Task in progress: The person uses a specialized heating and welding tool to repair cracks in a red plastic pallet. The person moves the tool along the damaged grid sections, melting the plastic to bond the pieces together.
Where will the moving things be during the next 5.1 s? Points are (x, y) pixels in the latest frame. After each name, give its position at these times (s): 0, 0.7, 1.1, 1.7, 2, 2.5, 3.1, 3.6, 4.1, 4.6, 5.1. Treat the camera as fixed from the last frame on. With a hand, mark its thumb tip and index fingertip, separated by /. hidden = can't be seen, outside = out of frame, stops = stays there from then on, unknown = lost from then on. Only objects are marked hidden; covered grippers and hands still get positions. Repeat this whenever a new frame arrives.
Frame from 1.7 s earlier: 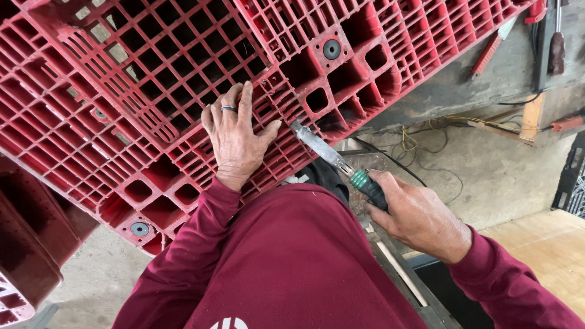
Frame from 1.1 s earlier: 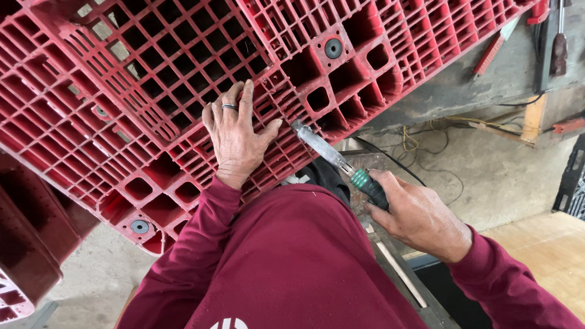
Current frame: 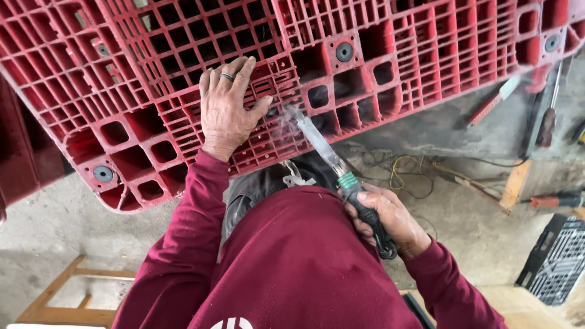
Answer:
plastic welding iron with green handle: (341, 172) (341, 143) (327, 131) (320, 124) (323, 115) (325, 111) (323, 110) (323, 108) (328, 113) (335, 140) (332, 148)
left hand: (270, 100)/(251, 59) (257, 85)/(241, 59) (257, 83)/(241, 57) (258, 84)/(242, 54) (258, 83)/(242, 53) (258, 84)/(243, 53) (257, 84)/(243, 54) (257, 83)/(242, 54) (257, 83)/(243, 55) (259, 82)/(246, 56) (263, 79)/(250, 55)
right hand: (361, 197)/(349, 202) (355, 183)/(365, 144) (344, 175)/(348, 135) (341, 167)/(338, 133) (345, 161)/(346, 128) (347, 155)/(361, 124) (343, 152)/(360, 122) (344, 150)/(361, 122) (352, 158)/(373, 133) (348, 182)/(360, 154) (358, 171)/(346, 158)

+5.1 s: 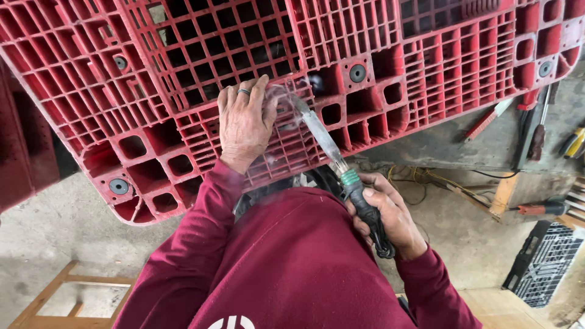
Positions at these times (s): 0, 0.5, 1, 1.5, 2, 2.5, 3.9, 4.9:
plastic welding iron with green handle: (342, 167) (340, 162) (356, 195) (356, 202) (360, 192) (364, 191) (370, 143) (367, 136)
left hand: (274, 101)/(262, 77) (276, 99)/(265, 74) (277, 98)/(264, 74) (281, 124)/(277, 110) (284, 138)/(284, 125) (301, 162)/(292, 164) (392, 166)/(394, 170) (392, 158)/(398, 160)
right hand: (368, 191)/(355, 176) (357, 187)/(353, 168) (359, 232)/(369, 201) (361, 240)/(373, 206) (376, 231)/(377, 198) (385, 231)/(376, 202) (358, 55)/(348, 51) (350, 57)/(343, 52)

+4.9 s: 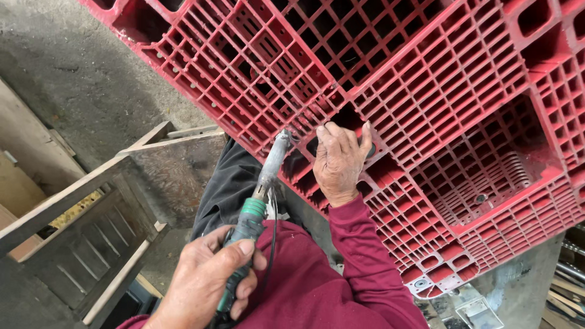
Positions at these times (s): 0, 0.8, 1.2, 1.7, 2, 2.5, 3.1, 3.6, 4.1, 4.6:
plastic welding iron with green handle: (256, 203) (256, 208) (256, 208) (256, 209) (257, 207) (258, 207) (260, 206) (259, 207) (255, 206) (234, 211)
left hand: (248, 243)/(252, 246) (252, 235)/(258, 241) (254, 240)/(261, 250) (255, 242)/(260, 255) (258, 241)/(261, 253) (262, 243)/(261, 255) (264, 244)/(265, 255) (263, 245)/(263, 255) (254, 240)/(255, 255) (236, 255)/(241, 251)
right hand: (319, 134)/(319, 127) (322, 136)/(322, 127) (322, 136)/(320, 126) (323, 135)/(320, 125) (322, 135)/(319, 125) (323, 135)/(319, 125) (322, 135)/(319, 125) (322, 134)/(319, 125) (322, 134)/(319, 125) (331, 181)/(327, 169)

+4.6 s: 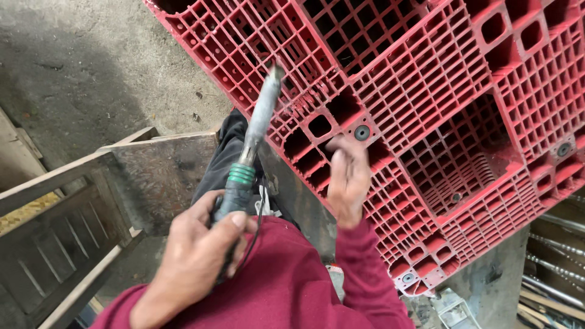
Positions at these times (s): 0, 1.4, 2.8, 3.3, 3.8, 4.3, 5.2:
plastic welding iron with green handle: (243, 171) (293, 188) (297, 181) (287, 176) (280, 176) (264, 157) (249, 161)
left hand: (244, 212)/(247, 213) (288, 47)/(292, 24) (289, 47)/(290, 20) (291, 43)/(292, 18) (286, 45)/(296, 23) (308, 37)/(319, 13) (312, 31)/(315, 3)
right hand: (334, 155)/(331, 144) (294, 214)/(288, 206) (284, 213)/(311, 189) (277, 210)/(296, 183) (265, 211)/(290, 186) (242, 194)/(272, 168) (230, 192)/(250, 170)

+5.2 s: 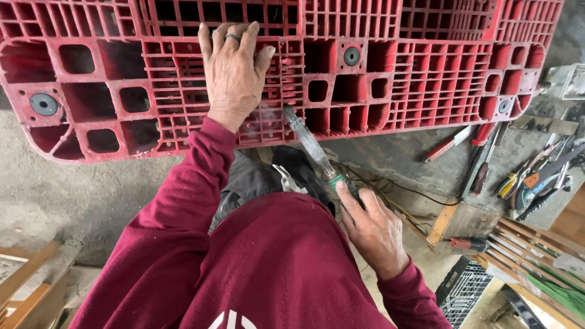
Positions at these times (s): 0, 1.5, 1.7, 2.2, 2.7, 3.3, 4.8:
plastic welding iron with green handle: (333, 175) (318, 187) (316, 188) (315, 190) (312, 191) (321, 186) (322, 192)
left hand: (274, 44)/(253, 22) (267, 88)/(260, 57) (270, 89)/(261, 59) (272, 90)/(264, 61) (271, 91)/(262, 63) (271, 90)/(262, 63) (269, 85)/(258, 54)
right hand: (343, 206)/(341, 182) (322, 228)/(330, 183) (320, 230)/(330, 185) (319, 232)/(326, 188) (317, 233)/(323, 189) (331, 229)/(331, 187) (338, 215)/(319, 217)

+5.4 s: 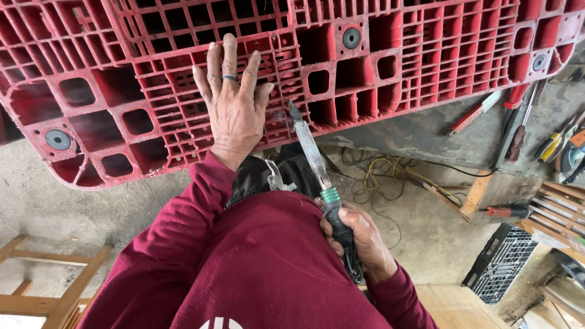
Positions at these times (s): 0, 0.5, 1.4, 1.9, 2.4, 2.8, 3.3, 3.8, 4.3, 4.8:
plastic welding iron with green handle: (327, 186) (329, 185) (349, 175) (346, 171) (347, 169) (347, 171) (353, 165) (367, 143) (372, 139) (384, 139)
left hand: (270, 83)/(257, 53) (270, 83)/(256, 54) (272, 86)/(257, 57) (274, 86)/(255, 57) (273, 85)/(256, 61) (267, 81)/(256, 63) (267, 84)/(257, 65) (263, 87)/(246, 64) stops
right hand: (344, 210)/(318, 203) (348, 204)/(331, 203) (367, 200)/(366, 174) (360, 194)/(361, 166) (363, 193)/(361, 165) (359, 195)/(361, 164) (372, 186)/(369, 160) (388, 163)/(379, 134) (390, 161)/(384, 130) (399, 171)/(397, 136)

